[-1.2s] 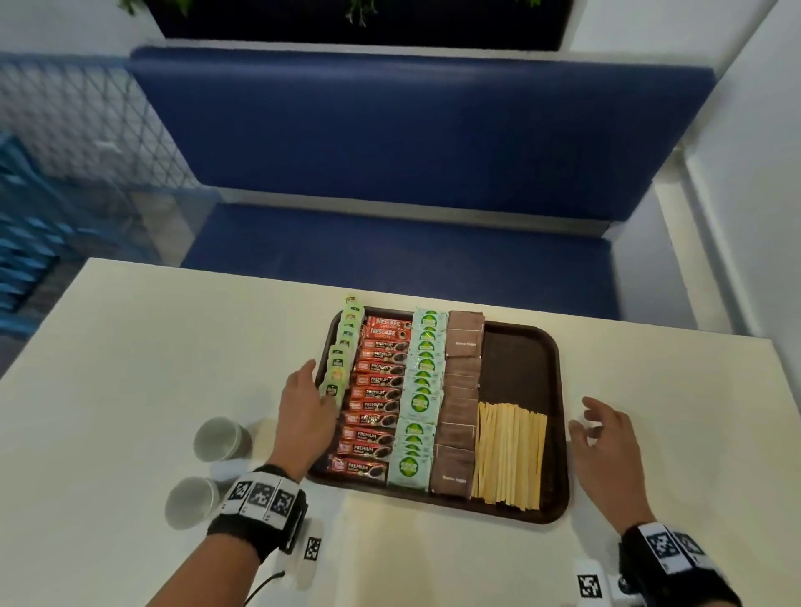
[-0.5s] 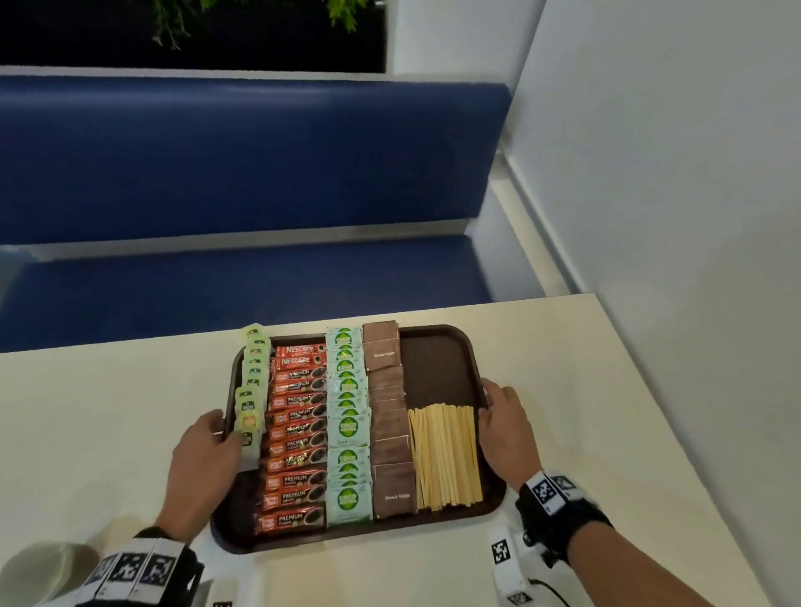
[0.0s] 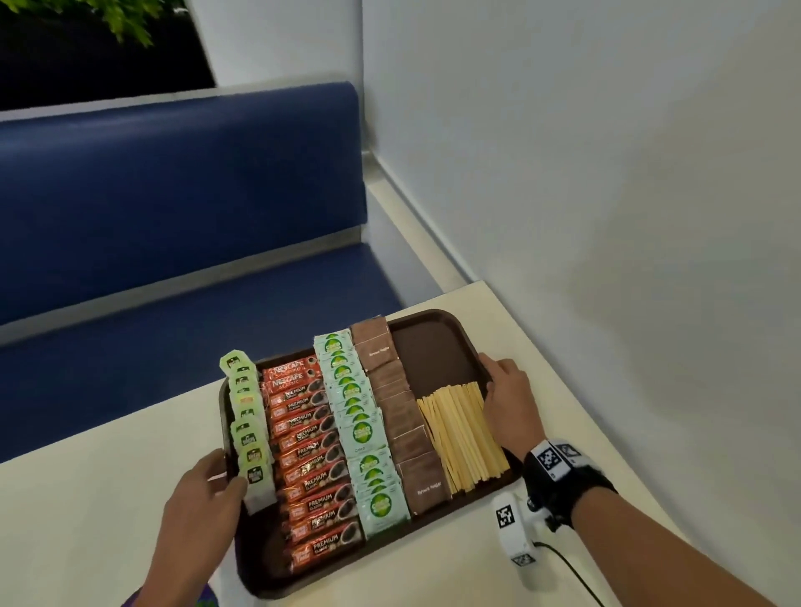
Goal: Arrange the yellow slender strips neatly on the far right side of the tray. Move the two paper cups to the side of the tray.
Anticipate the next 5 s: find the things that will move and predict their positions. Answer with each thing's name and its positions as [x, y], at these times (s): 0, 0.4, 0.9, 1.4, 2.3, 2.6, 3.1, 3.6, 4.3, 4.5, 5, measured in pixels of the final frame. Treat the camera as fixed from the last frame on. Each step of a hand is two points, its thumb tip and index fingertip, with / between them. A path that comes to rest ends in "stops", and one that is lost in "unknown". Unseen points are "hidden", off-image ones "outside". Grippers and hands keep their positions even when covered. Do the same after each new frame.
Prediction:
brown tray of sachets and stirrers: [365, 444] [415, 405] [427, 406] [427, 409] [428, 409] [434, 405] [443, 392] stops
white paper cup: outside outside outside outside outside outside outside outside outside outside [148, 549]
left hand: [239, 479]/[232, 455] [309, 433]/[294, 412] [315, 444]/[296, 423] [314, 444]/[300, 425] [320, 445]/[303, 423] [323, 437]/[306, 414] outside/[211, 599] outside outside outside outside
right hand: [495, 388]/[485, 352] [533, 355]/[523, 328] [543, 358]/[532, 325] [542, 360]/[530, 325] [540, 360]/[529, 326] [539, 355]/[533, 327] [367, 513]/[375, 507] outside outside outside [147, 586]/[118, 522]

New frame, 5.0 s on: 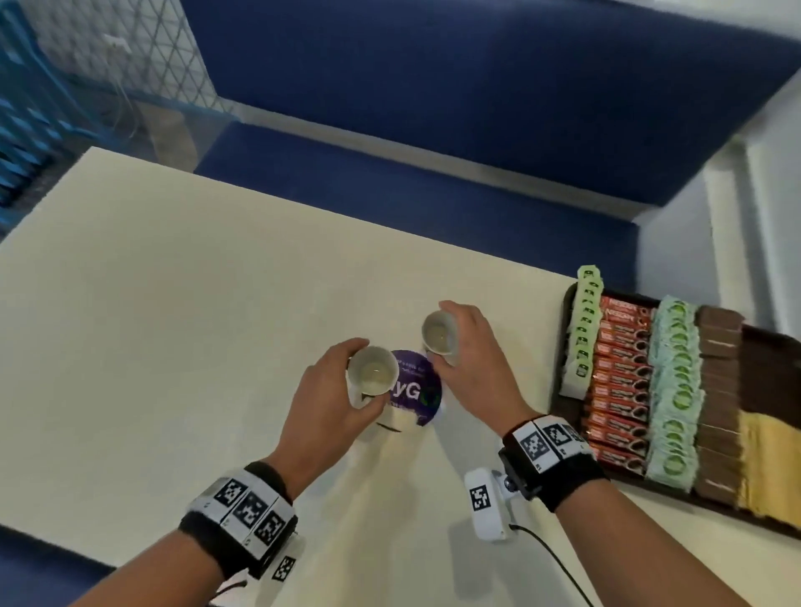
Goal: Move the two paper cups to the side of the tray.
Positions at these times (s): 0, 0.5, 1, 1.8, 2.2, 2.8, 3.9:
white paper cup: [439, 333] [539, 333] [543, 334] [540, 337] [544, 343] stops
white paper cup: [373, 373] [529, 387] [528, 391] stops
left hand: [391, 394]/[367, 344] [539, 413]/[531, 362] [537, 413]/[531, 369] [539, 413]/[532, 372] stops
right hand: [432, 352]/[440, 303] [532, 349]/[542, 302] [540, 353]/[547, 303] [545, 354]/[545, 306] [546, 361]/[546, 313] stops

